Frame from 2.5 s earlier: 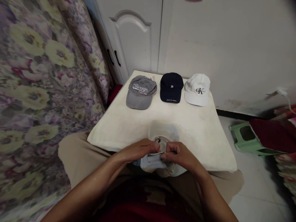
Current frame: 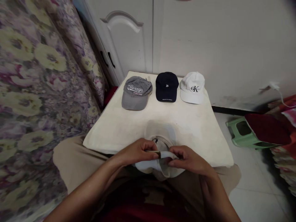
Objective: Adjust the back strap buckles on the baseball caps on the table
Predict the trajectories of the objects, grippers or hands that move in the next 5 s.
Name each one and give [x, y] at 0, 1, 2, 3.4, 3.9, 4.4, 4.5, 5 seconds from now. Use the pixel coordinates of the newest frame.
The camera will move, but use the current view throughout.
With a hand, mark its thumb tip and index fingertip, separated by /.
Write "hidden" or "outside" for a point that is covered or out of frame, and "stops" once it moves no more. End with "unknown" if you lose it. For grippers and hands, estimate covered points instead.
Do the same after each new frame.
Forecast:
left hand: [160, 157]/[156, 158] [162, 156]/[169, 147] [160, 160]/[171, 146] [157, 156]/[152, 159] [153, 159]/[155, 155] [158, 162]/[160, 158] [158, 166]/[162, 155] [162, 162]/[164, 153]
right hand: [168, 164]/[169, 163] [178, 148]/[174, 147] [166, 151]/[169, 157] [165, 163]/[163, 155] [169, 164]/[168, 154] [164, 164]/[166, 164] [165, 162]/[168, 164] [166, 157]/[170, 160]

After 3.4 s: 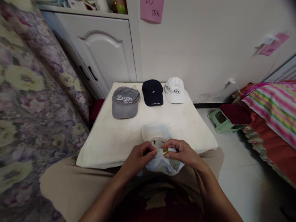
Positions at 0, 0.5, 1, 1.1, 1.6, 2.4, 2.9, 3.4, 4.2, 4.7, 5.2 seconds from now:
left hand: [158, 152]/[154, 156] [155, 156]/[155, 152] [159, 157]/[160, 153] [160, 161]/[161, 151] [163, 157]/[163, 149] [160, 154]/[163, 148] [160, 155]/[164, 149] [162, 155]/[163, 149] [164, 156]/[164, 148] [158, 155]/[163, 149] [155, 156]/[164, 145]
right hand: [165, 157]/[163, 150] [169, 157]/[166, 149] [165, 157]/[167, 157] [166, 155]/[168, 156] [166, 151]/[169, 153] [166, 149]/[169, 152] [167, 148]/[171, 151] [166, 150]/[170, 152] [170, 151]/[173, 153] stops

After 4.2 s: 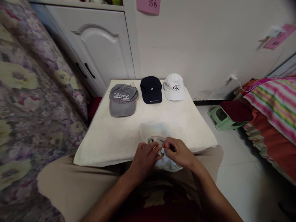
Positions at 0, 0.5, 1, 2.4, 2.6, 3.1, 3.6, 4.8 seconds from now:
left hand: [161, 155]/[161, 147] [155, 154]/[160, 148] [151, 155]/[161, 144] [148, 155]/[156, 146] [154, 156]/[160, 146] [159, 155]/[158, 148] [160, 154]/[159, 147] [162, 156]/[160, 150]
right hand: [167, 150]/[170, 152] [167, 150]/[171, 150] [167, 150]/[171, 150] [161, 148]/[167, 150] [162, 147]/[167, 149] [160, 146]/[166, 149] [164, 147]/[167, 149] [163, 151]/[164, 152]

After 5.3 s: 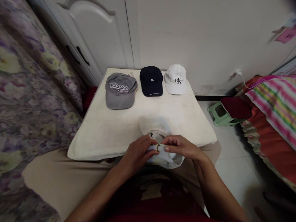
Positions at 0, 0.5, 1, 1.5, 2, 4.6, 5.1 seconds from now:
pale blue baseball cap with polo logo: [160, 142] [159, 142] [159, 142] [158, 142] [160, 147] [159, 124] [157, 127]
left hand: [158, 151]/[157, 146] [155, 152]/[157, 149] [157, 148]/[155, 151] [157, 144]/[156, 146] [161, 143]/[153, 151] [150, 102]/[154, 104] [141, 107]/[142, 109]
right hand: [164, 149]/[162, 148] [159, 149]/[160, 150] [159, 151]/[163, 151] [166, 150]/[166, 149] [179, 152]/[178, 149] unknown

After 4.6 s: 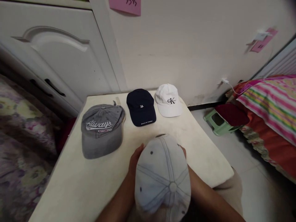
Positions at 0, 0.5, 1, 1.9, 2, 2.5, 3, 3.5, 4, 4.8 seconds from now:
pale blue baseball cap with polo logo: [163, 180] [161, 179] [157, 172] [159, 172] [161, 172] [163, 177] [163, 177] [163, 169] [165, 171] [167, 173]
left hand: [145, 144]/[151, 145] [134, 150]/[136, 154] [135, 141]/[139, 139] [138, 152]/[140, 144] [139, 152]/[143, 149] [135, 160]/[141, 159] [133, 159]/[145, 154] [140, 148]/[150, 146] [152, 167]/[150, 155] [156, 169]/[154, 155]

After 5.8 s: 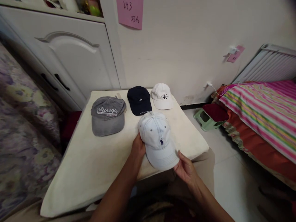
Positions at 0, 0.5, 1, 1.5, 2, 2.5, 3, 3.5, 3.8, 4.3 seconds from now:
pale blue baseball cap with polo logo: [158, 140] [171, 131] [186, 120] [185, 123] stops
left hand: [145, 129]/[147, 127] [146, 129]/[152, 130] [149, 131]/[151, 131] [150, 131]/[151, 131] [150, 132]/[151, 131] [151, 133]/[152, 133] [113, 143]/[112, 139] [113, 142]/[110, 138] [114, 142]/[110, 137] [107, 135]/[104, 133]
right hand: [176, 152]/[176, 147] [188, 148]/[187, 137] [200, 134]/[199, 129] [201, 136]/[200, 131] [203, 139]/[203, 137] [187, 150]/[189, 155] [150, 148]/[152, 152] stops

